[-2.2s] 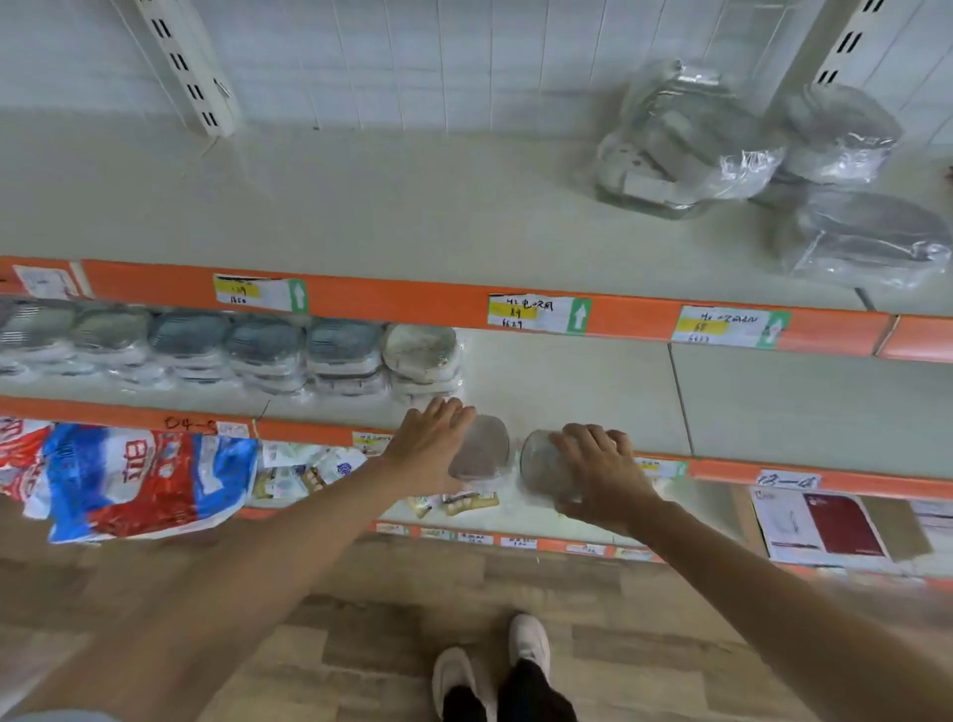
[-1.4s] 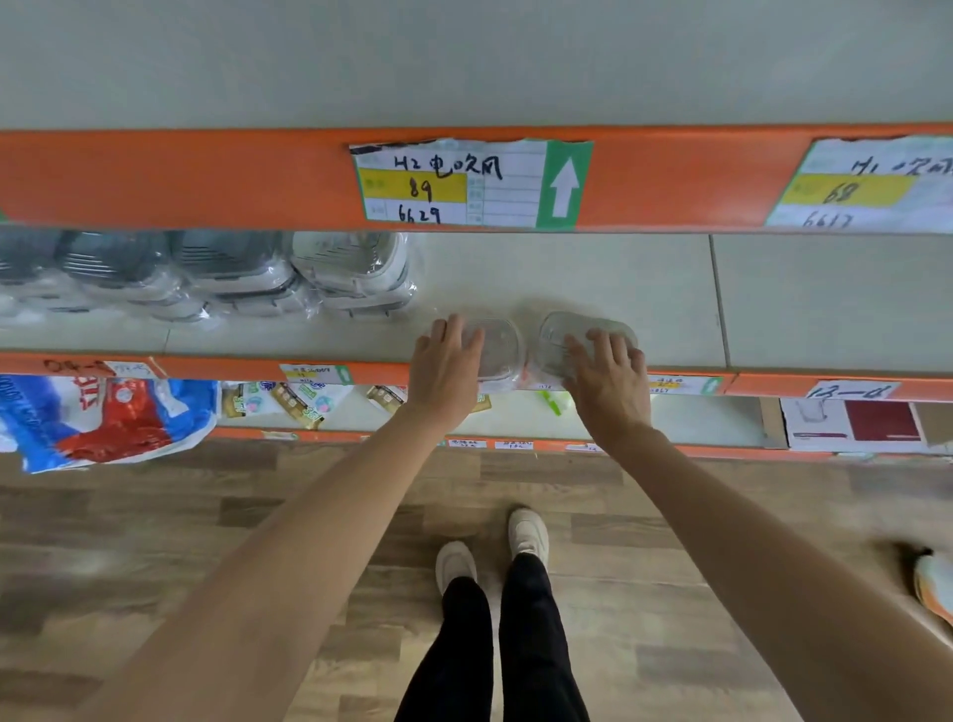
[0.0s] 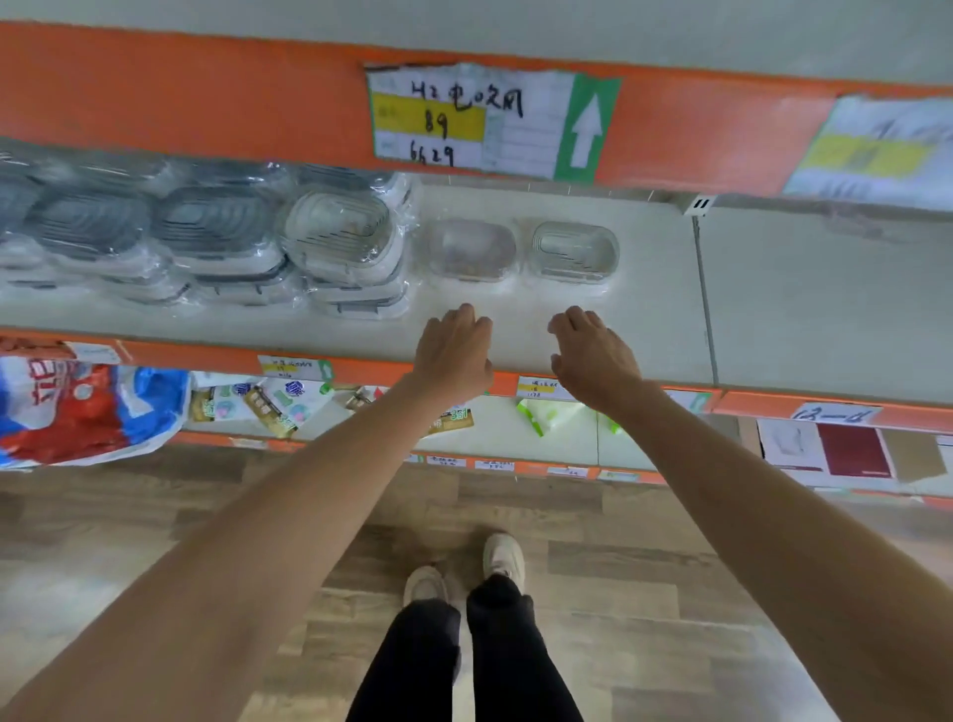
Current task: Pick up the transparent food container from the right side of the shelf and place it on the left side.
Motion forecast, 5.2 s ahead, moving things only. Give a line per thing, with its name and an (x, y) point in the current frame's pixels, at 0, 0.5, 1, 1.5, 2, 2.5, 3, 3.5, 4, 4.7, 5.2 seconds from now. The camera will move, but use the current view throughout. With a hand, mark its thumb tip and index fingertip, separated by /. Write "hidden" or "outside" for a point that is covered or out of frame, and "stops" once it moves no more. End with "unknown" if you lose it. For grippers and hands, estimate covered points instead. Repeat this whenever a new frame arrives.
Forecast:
wrapped clear container, pale green lid: outside outside outside outside outside outside outside outside outside (557, 386) (485, 393)
wrapped clear container, pale green lid: outside outside outside outside outside outside outside outside outside (731, 367) (649, 435)
left hand: (480, 352)/(479, 335) (546, 336)/(522, 320) outside outside outside outside outside (445, 20)/outside (509, 113)/outside (487, 481)/(578, 267) (466, 438)/(469, 343)
right hand: (564, 347)/(555, 325) (658, 342)/(634, 304) outside outside outside outside outside outside (822, 78)/outside (673, 461)/(786, 311) (642, 469)/(667, 369)

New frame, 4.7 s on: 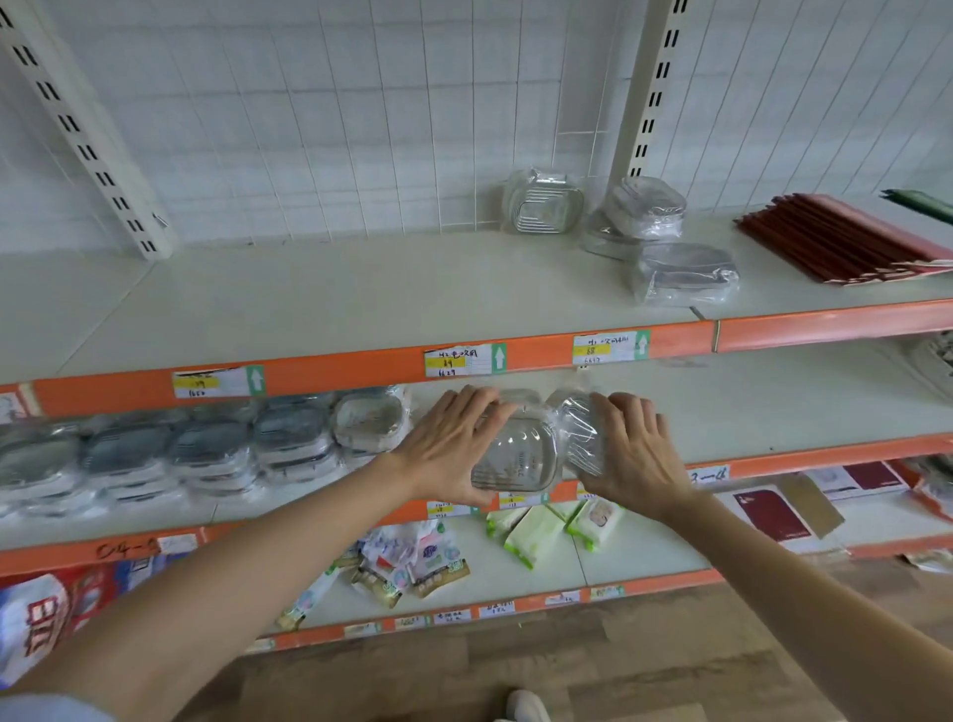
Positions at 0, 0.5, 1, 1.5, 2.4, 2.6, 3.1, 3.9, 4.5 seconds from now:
wrapped clear container, pale green lid: (512, 450) (481, 486) (476, 496) (457, 457) (452, 446) stops
wrapped clear container, pale green lid: (584, 433) (576, 490) (539, 485) (524, 447) (520, 437) stops
wrapped clear container, pale pink lid: (683, 274) (683, 274) (683, 274) (683, 274) (683, 274) (683, 274) (683, 274) (618, 278) (547, 264)
wrapped clear container, pale pink lid: (646, 207) (646, 207) (646, 207) (646, 207) (646, 207) (646, 207) (646, 207) (643, 206) (627, 210)
left hand: (493, 501)/(508, 402) (476, 516)/(466, 461) (469, 520)/(473, 479) (459, 469)/(461, 451) (488, 473)/(477, 471) (508, 461)/(503, 461) (580, 333)/(576, 335) (627, 298)/(614, 248) (568, 281)/(524, 238)
right hand: (576, 483)/(594, 406) (578, 512)/(575, 453) (553, 502)/(534, 466) (529, 467)/(518, 441) (545, 473)/(537, 458) (579, 451)/(569, 433) (650, 328)/(633, 299) (647, 231)/(635, 211) (624, 229)/(636, 200)

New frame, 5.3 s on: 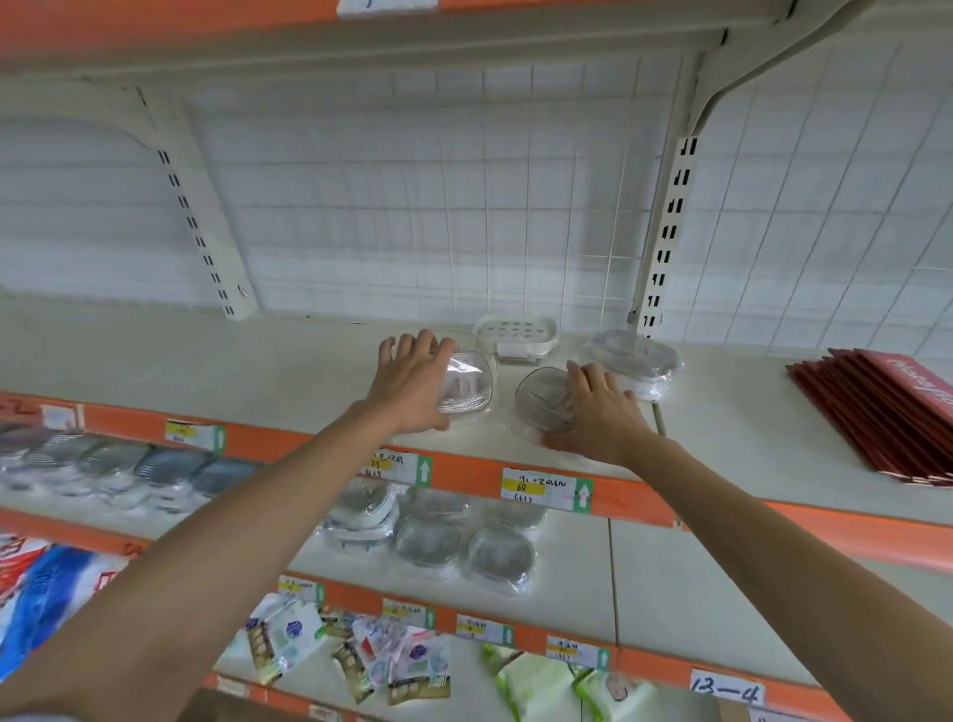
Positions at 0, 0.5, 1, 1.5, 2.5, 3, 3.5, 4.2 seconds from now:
wrapped clear container, pale pink lid: (459, 383) (364, 445) (297, 609) (403, 581) (439, 503) (419, 500) stops
wrapped clear container, pale pink lid: (549, 399) (489, 437) (432, 603) (488, 592) (507, 495) (495, 503) stops
left hand: (448, 424)/(451, 348) (388, 486)/(370, 392) (335, 628)/(340, 521) (406, 604)/(406, 540) (433, 506)/(440, 496) (418, 556)/(424, 549) (424, 571)/(424, 571) (496, 362)/(507, 352)
right hand: (535, 435)/(568, 357) (483, 490)/(511, 404) (430, 657)/(445, 554) (479, 626)/(504, 564) (509, 507)/(502, 485) (465, 567)/(459, 547) (465, 582)/(454, 562) (581, 379)/(574, 361)

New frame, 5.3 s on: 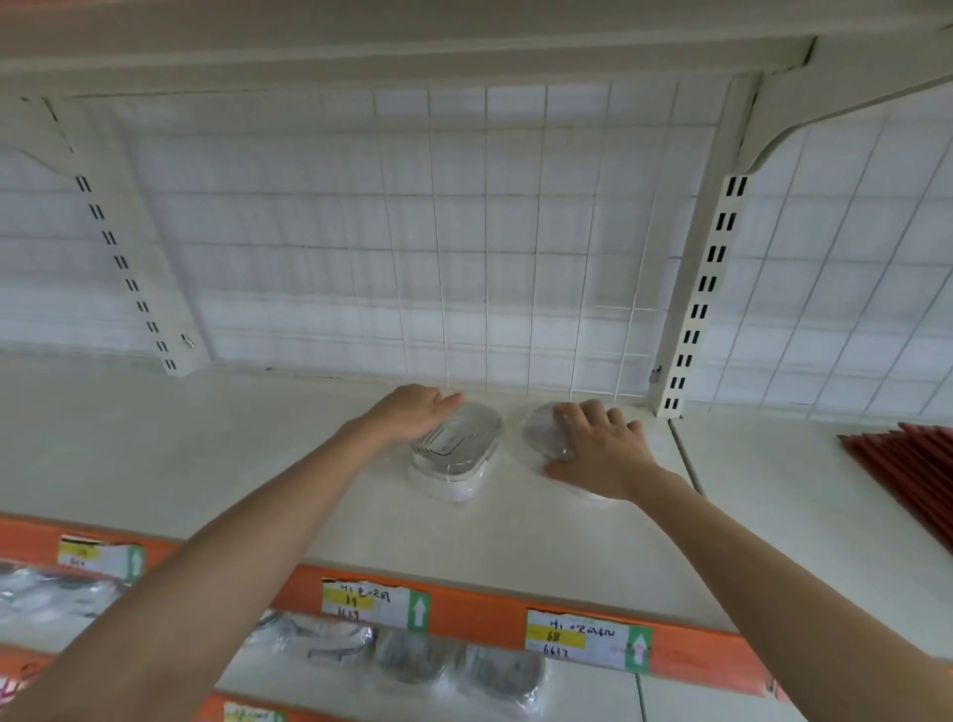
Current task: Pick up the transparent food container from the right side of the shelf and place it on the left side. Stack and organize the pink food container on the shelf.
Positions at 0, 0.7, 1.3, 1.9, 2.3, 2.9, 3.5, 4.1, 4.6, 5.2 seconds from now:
wrapped clear container, pale green lid: (456, 447) (461, 450) (374, 487) outside outside (434, 638) (416, 630) (409, 632) (409, 632) hidden
wrapped clear container, pale pink lid: (566, 439) (557, 448) (487, 505) outside outside (505, 658) (495, 644) (490, 657) (490, 657) hidden
left hand: (467, 397)/(429, 417) (478, 485)/(449, 402) (364, 555)/(349, 441) outside/(301, 664) outside/(369, 706) (418, 660)/(425, 608) (405, 673)/(416, 615) outside outside outside
right hand: (541, 463)/(556, 409) (542, 472)/(573, 413) (472, 557)/(496, 455) outside/(414, 708) outside (507, 688)/(518, 625) (493, 676)/(496, 627) outside outside outside

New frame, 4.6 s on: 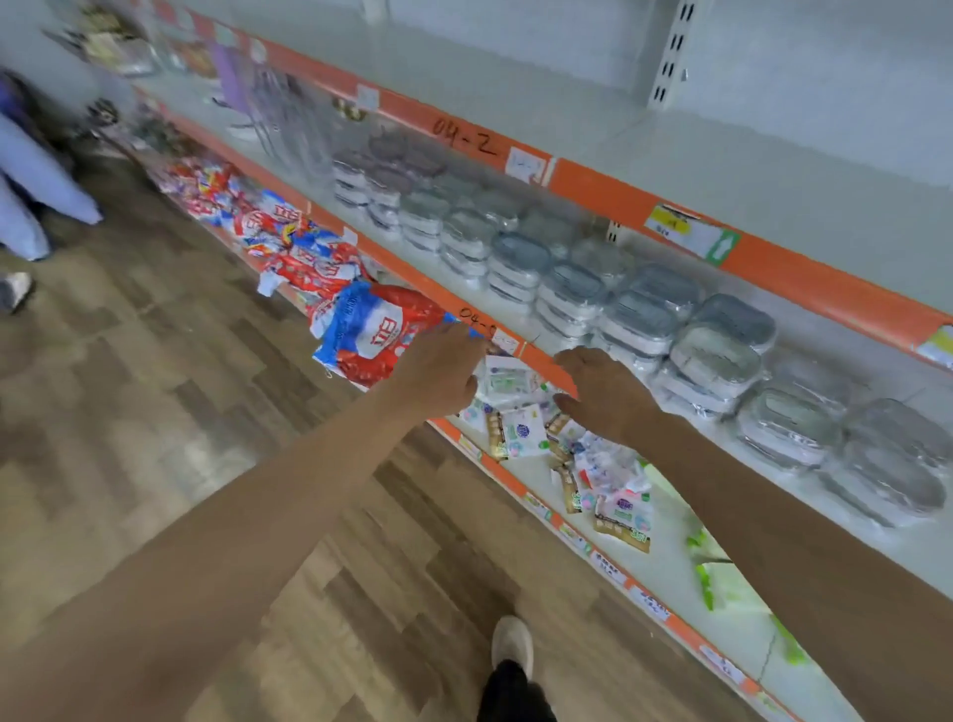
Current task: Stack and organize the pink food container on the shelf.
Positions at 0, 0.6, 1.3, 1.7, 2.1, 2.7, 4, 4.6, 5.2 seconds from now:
white container with pink lid: (386, 199) (386, 199) (386, 199) (386, 199) (386, 199) (386, 199) (386, 199) (371, 168) (337, 152)
left hand: (473, 369)/(480, 345) (327, 231)/(334, 217) (316, 175)/(326, 153) (354, 174)/(360, 148) (362, 186)/(368, 166) (355, 189)/(365, 168) (355, 184)/(365, 158) (343, 177)/(353, 157) (332, 155)/(338, 133)
right hand: (554, 390)/(551, 348) (386, 261)/(392, 243) (347, 189)/(361, 176) (372, 192)/(388, 176) (370, 193)/(391, 181) (372, 201)/(380, 181) (381, 162)/(393, 162) (361, 177)/(372, 152) (331, 162)/(356, 135)

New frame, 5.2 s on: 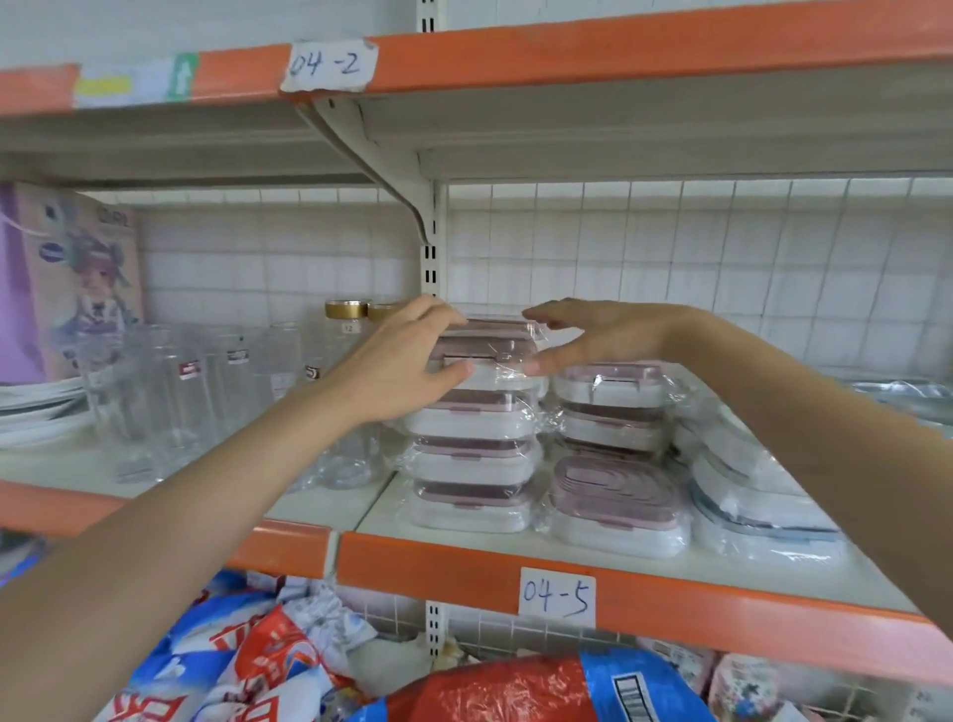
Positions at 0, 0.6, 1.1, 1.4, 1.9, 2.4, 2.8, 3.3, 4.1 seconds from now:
white container with pink lid: (615, 506) (616, 490) (623, 337) (607, 343) (616, 342) stops
white container with pale green lid: (759, 444) (759, 444) (759, 444) (759, 444) (788, 439) (644, 425) (616, 501) (621, 517) (621, 517)
white container with pale green lid: (762, 494) (762, 494) (762, 494) (762, 494) (762, 494) (762, 494) (778, 479) (621, 458) (623, 454)
white container with pale green lid: (736, 390) (736, 390) (736, 390) (736, 390) (736, 390) (736, 390) (736, 390) (736, 390) (756, 383)
left hand: (478, 361)/(474, 310) (531, 417)/(535, 325) (542, 395)/(538, 333) (563, 386)/(534, 331) (850, 451)/(778, 369) (680, 445)/(663, 373) (636, 528)/(629, 459) (615, 419)/(623, 400) (652, 479)/(647, 420)
right hand: (523, 365)/(515, 311) (608, 521)/(594, 453) (618, 354)/(618, 308) (625, 348)/(604, 314) (825, 374)/(784, 377) (794, 416)/(769, 405) (788, 516)/(745, 434) (621, 459)/(607, 412) (749, 412)/(753, 349)

